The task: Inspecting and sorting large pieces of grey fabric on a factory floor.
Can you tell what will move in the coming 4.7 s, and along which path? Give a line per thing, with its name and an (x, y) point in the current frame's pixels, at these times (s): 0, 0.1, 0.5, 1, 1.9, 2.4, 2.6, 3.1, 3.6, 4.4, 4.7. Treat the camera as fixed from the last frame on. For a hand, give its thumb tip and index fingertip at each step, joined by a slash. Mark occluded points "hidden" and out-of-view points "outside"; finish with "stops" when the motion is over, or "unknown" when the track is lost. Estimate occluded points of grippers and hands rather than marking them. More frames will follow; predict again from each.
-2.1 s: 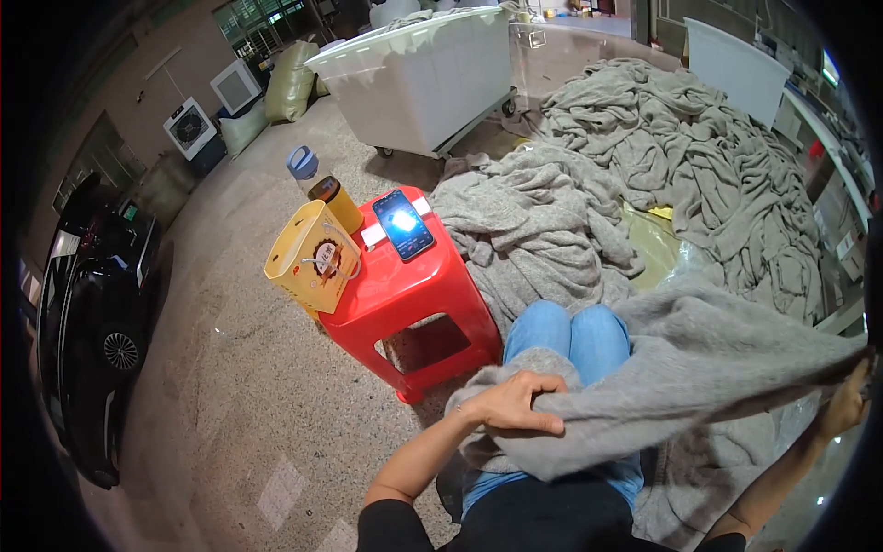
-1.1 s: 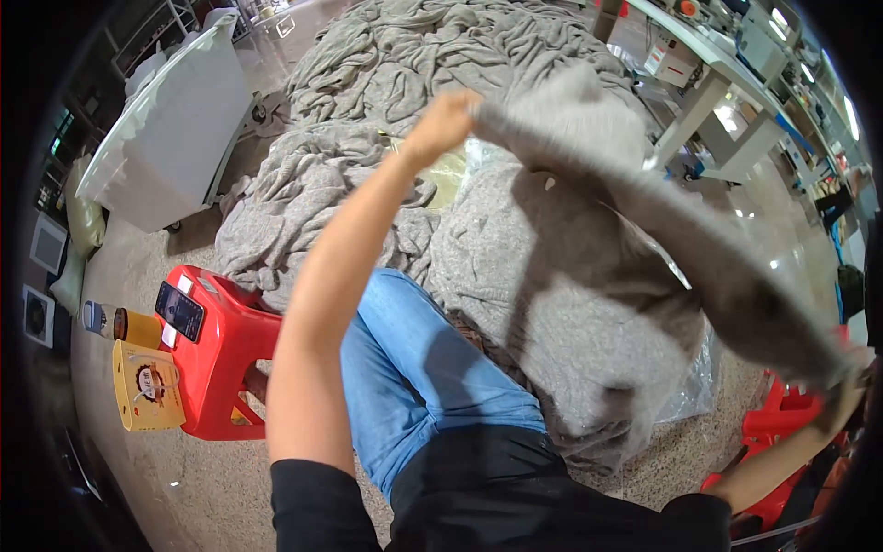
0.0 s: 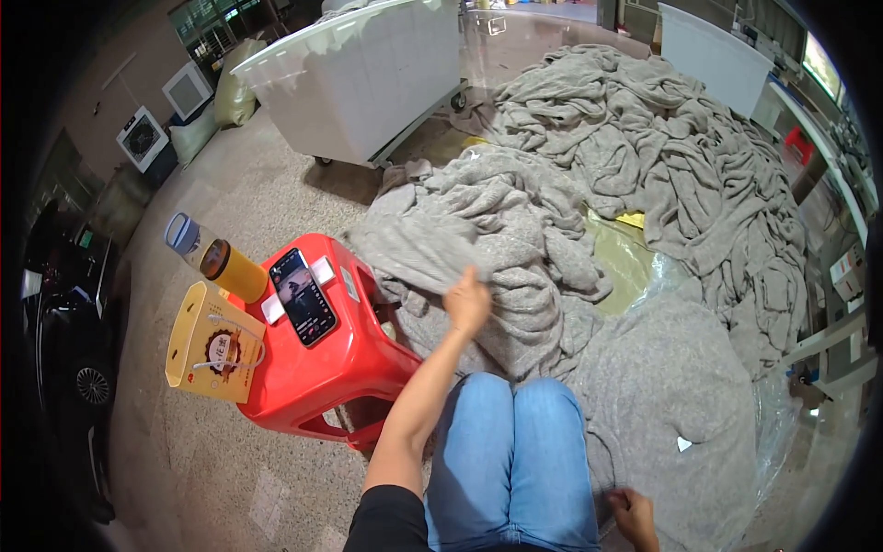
grey knit cardigan: (435, 255) (453, 265) (465, 332) (459, 322) (447, 363) (455, 340) (456, 338) (461, 341) (462, 407) (568, 428) (539, 422)
small metal thread snips: (620, 500) (630, 472) (608, 456) (577, 431) (592, 423) (592, 448) (597, 452) (607, 451) hidden hidden (673, 468)
left hand: (481, 288)/(477, 273) (534, 316)/(535, 302) (618, 550)/(626, 544) (466, 284)/(461, 283) outside (464, 381)/(463, 370) (473, 374)/(473, 351) (453, 370)/(455, 361) (398, 349)/(393, 322) (456, 348)/(457, 337) (448, 428)/(452, 427)
right hand: (612, 498)/(612, 493) (621, 465)/(620, 460) (583, 393)/(593, 372) (551, 439)/(557, 435) (567, 420)/(566, 416) (571, 445)/(569, 442) (575, 446)/(574, 444) (587, 443)/(585, 441) (553, 400)/(554, 389) (705, 439)/(695, 426) (660, 468)/(664, 461)

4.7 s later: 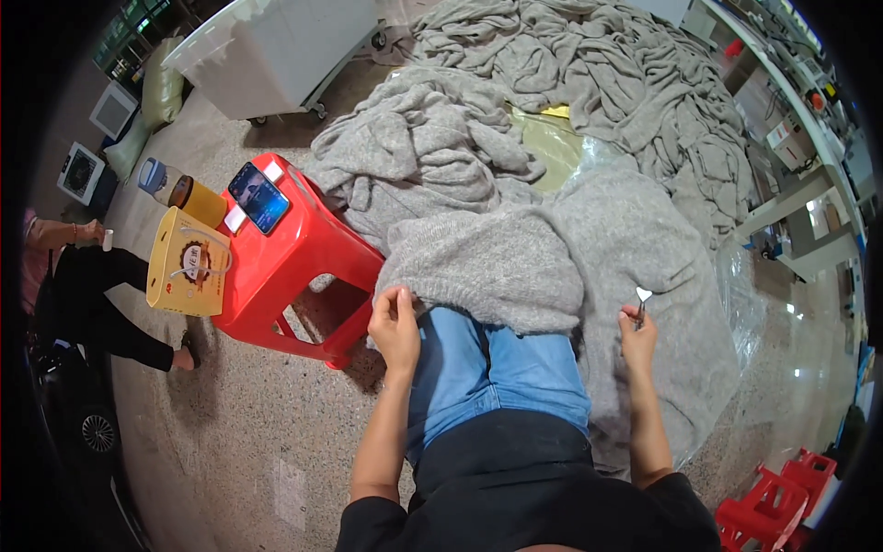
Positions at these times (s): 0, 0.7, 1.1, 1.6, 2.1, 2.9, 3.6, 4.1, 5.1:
grey knit cardigan: (486, 269) (478, 286) (482, 284) (473, 281) (470, 280) (467, 277) (461, 279) (461, 278) (455, 275)
small metal thread snips: (640, 313) hidden hidden (444, 323) (446, 321) (434, 314) hidden hidden hidden
left hand: (402, 290)/(405, 291) (451, 320)/(452, 312) (408, 283)/(408, 290) (382, 327)/(393, 319) (387, 339)/(394, 331) (404, 341)/(404, 331) (392, 341)/(390, 336) stops
right hand: (626, 314)/(629, 308) (616, 331)/(615, 325) (550, 341)/(554, 332) (434, 327)/(423, 311) (435, 324)/(427, 307) (422, 312)/(421, 304) (418, 334)/(417, 324) (418, 338)/(416, 328) (420, 319)/(412, 321)

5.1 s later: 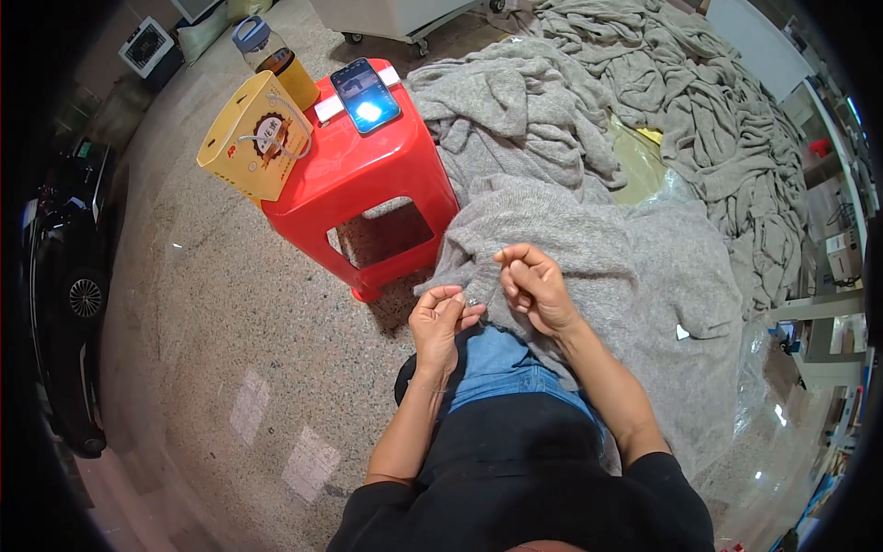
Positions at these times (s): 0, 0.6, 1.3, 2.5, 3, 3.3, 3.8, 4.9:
grey knit cardigan: (546, 246) (546, 252) (544, 265) (547, 260) (549, 263) (549, 265) stops
small metal thread snips: hidden hidden (482, 326) hidden hidden hidden (502, 339) hidden
left hand: (459, 295)/(459, 289) (466, 310)/(468, 301) (465, 323)/(464, 324) (420, 302)/(413, 291) (487, 332)/(476, 320) (480, 331)/(476, 327) (477, 340)/(479, 338) (470, 336)/(471, 336)
right hand: (507, 276)/(495, 275) (507, 273)/(495, 275) (492, 323)/(488, 342) (533, 297)/(517, 310) (531, 305)/(514, 316) (526, 310)/(510, 321) (514, 334)/(508, 353) (509, 334)/(507, 353)

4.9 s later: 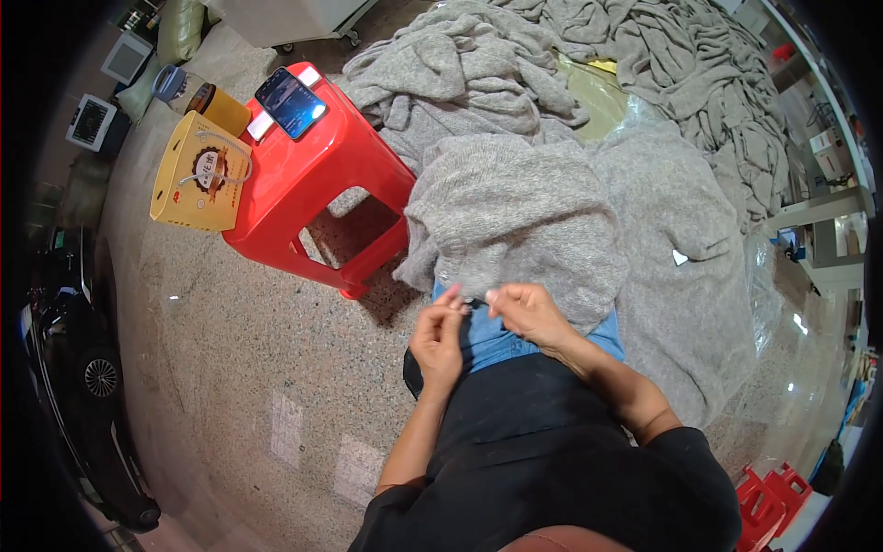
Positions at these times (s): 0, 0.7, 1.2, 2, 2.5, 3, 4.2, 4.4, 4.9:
left hand: (451, 309)/(452, 309) (418, 262)/(418, 262) (454, 280)/(454, 261) (486, 285)/(476, 285) (479, 287)/(476, 287) (467, 297)/(468, 296) (479, 299)/(479, 300) (457, 288)/(456, 291) (412, 271)/(411, 272)
right hand: (489, 299)/(493, 318) (507, 286)/(509, 296) (519, 279)/(516, 275) (522, 280)/(518, 276) (517, 282)/(513, 278) (512, 292)/(513, 285) (500, 284)/(502, 315) (506, 284)/(505, 304) (490, 308)/(489, 286)

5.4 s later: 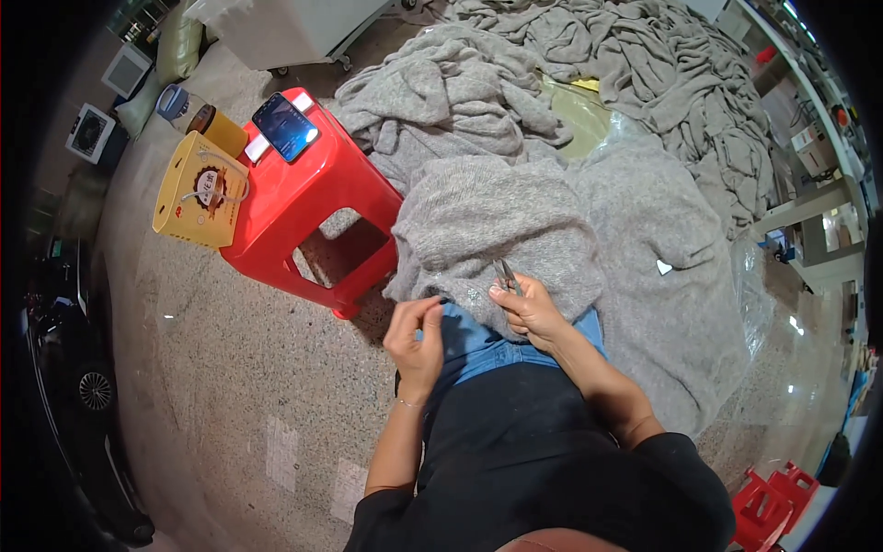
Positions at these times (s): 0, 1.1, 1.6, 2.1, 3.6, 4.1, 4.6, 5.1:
grey knit cardigan: (497, 237) (500, 235) (500, 234) (493, 228) (763, 163) (742, 286) (789, 210) (657, 246)
small metal thread snips: (509, 279) hidden (482, 305) hidden hidden hidden hidden (691, 387)
left hand: (435, 304)/(431, 300) (464, 309)/(466, 314) (470, 312)/(471, 315) (397, 294)/(405, 298) unknown
right hand: (492, 292)/(497, 292) (505, 293)/(494, 320) (492, 303)/(492, 331) (442, 309)/(446, 276) unknown

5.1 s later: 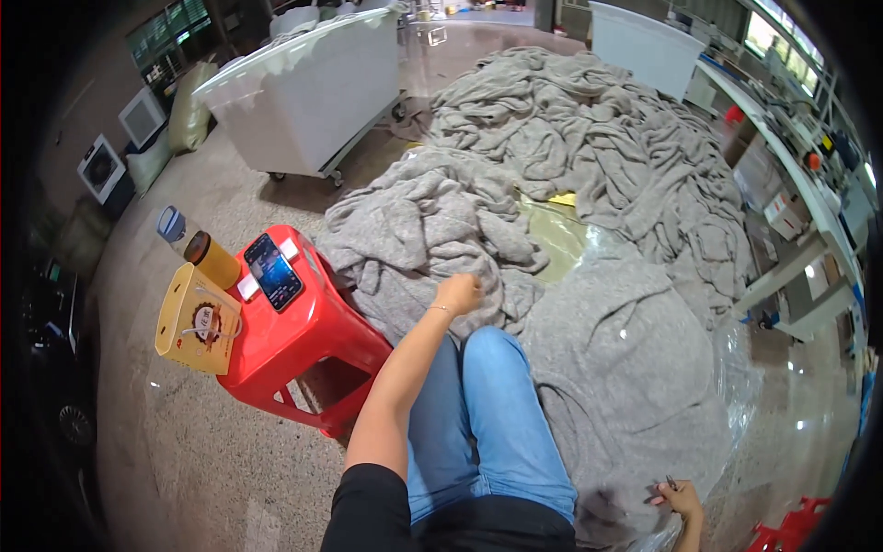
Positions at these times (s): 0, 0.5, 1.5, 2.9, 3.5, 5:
grey knit cardigan: (400, 241) (400, 241) (445, 349) (431, 323) (439, 335) (465, 375)
small metal thread snips: (672, 486) (631, 443) hidden hidden hidden (551, 448)
left hand: (480, 298)/(478, 290) (411, 272)/(411, 250) (518, 502)/(533, 487) (513, 502)/(515, 488) (406, 403)/(381, 356) (377, 405)/(381, 400)
right hand: (661, 485)/(655, 491) (617, 440)/(613, 446) (481, 374)/(490, 360) (487, 365)/(459, 347) (464, 356)/(452, 338) (536, 452)/(536, 441)

